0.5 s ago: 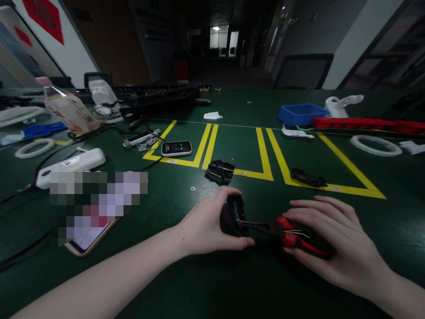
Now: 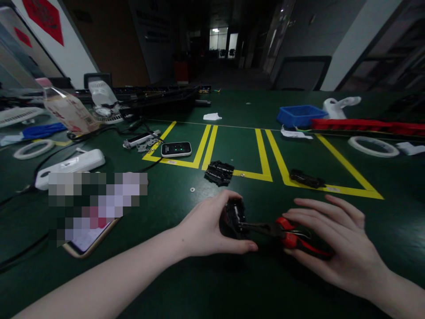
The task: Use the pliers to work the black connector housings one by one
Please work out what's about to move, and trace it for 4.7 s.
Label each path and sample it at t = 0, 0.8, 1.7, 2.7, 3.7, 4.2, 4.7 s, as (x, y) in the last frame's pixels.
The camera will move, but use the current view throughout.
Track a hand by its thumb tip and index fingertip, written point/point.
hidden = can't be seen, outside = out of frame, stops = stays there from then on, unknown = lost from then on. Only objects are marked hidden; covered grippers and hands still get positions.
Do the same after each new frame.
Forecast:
red-handled needle-nose pliers: (286, 232) (285, 233) (286, 234) (289, 231) (321, 259) (295, 263) (291, 260)
left hand: (260, 252)/(244, 199) (257, 250)/(247, 195) (257, 253)/(246, 203) (259, 251)/(246, 202) (361, 291)/(374, 287) (317, 287)/(337, 308) (306, 286)/(326, 308)
right hand: (291, 243)/(285, 217) (287, 243)/(282, 218) (288, 245)/(281, 220) (290, 241)/(287, 217) (320, 277)/(316, 241) (300, 304)/(299, 251) (275, 307)/(285, 231)

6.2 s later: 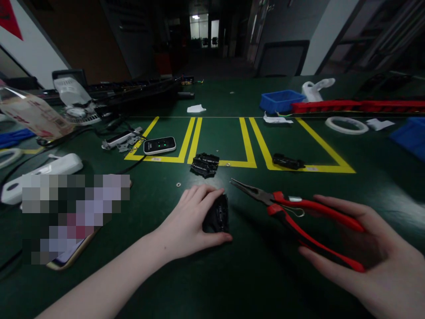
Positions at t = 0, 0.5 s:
right hand: (300, 242)/(314, 199) (302, 238)/(322, 187)

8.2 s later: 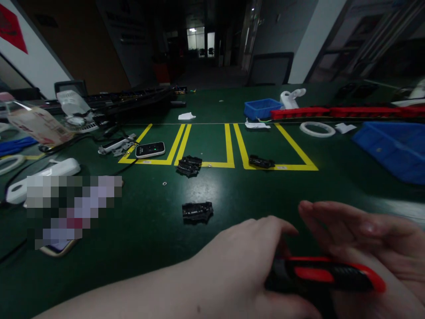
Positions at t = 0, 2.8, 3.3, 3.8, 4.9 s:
red-handled needle-nose pliers: (292, 273) (242, 270) (264, 223) (261, 208) (224, 240)
left hand: (327, 317)/(304, 242) (261, 291)/(239, 237) unknown

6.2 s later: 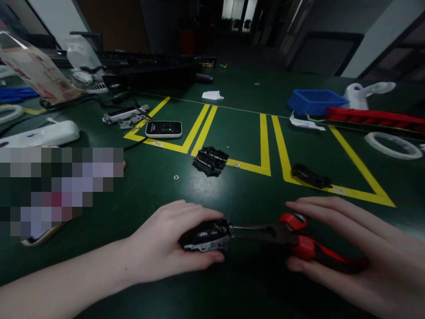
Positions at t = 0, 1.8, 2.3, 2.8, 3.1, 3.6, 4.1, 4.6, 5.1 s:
red-handled needle-nose pliers: (300, 237) hidden hidden hidden (287, 244) (308, 244) (292, 249) (307, 253) (321, 288)
left hand: (217, 250)/(224, 220) (223, 259)/(223, 220) (221, 262)/(225, 224) (221, 261)/(226, 222) (221, 269)/(219, 228) (223, 269)/(228, 227) (224, 269)/(229, 230) (217, 261)/(226, 229) outside/(301, 290)

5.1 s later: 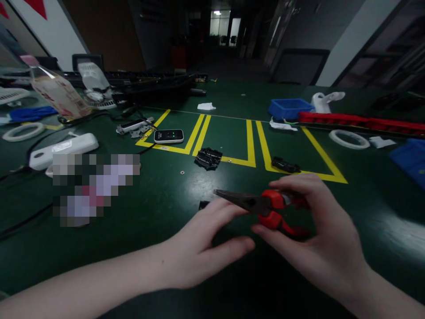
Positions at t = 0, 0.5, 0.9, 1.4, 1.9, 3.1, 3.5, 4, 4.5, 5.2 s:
red-handled needle-nose pliers: (272, 209) (253, 225) (263, 236) (248, 232) (261, 249) (260, 260) (262, 243) (271, 232) (277, 221) (255, 201)
black connector housing: (205, 205) (205, 205) (205, 205) (205, 205) (205, 205) (205, 205) (205, 205) (205, 205) (218, 216) (206, 210)
left hand: (255, 243)/(266, 217) (256, 235)/(258, 265) (274, 260)/(268, 252) (272, 248)/(259, 244) (260, 235)/(269, 257) (280, 291)/(280, 271) (270, 283)/(273, 276) (257, 265)/(274, 263) (226, 237)/(223, 204) (217, 220)/(214, 204)
right hand: (255, 219)/(268, 188) (270, 227)/(246, 210) (262, 258)/(247, 225) (252, 250)/(244, 210) (269, 264)/(247, 232) (274, 274)/(255, 249) (274, 253)/(255, 223) (263, 248)/(254, 215) (277, 229)/(273, 203) (254, 208)/(252, 184)

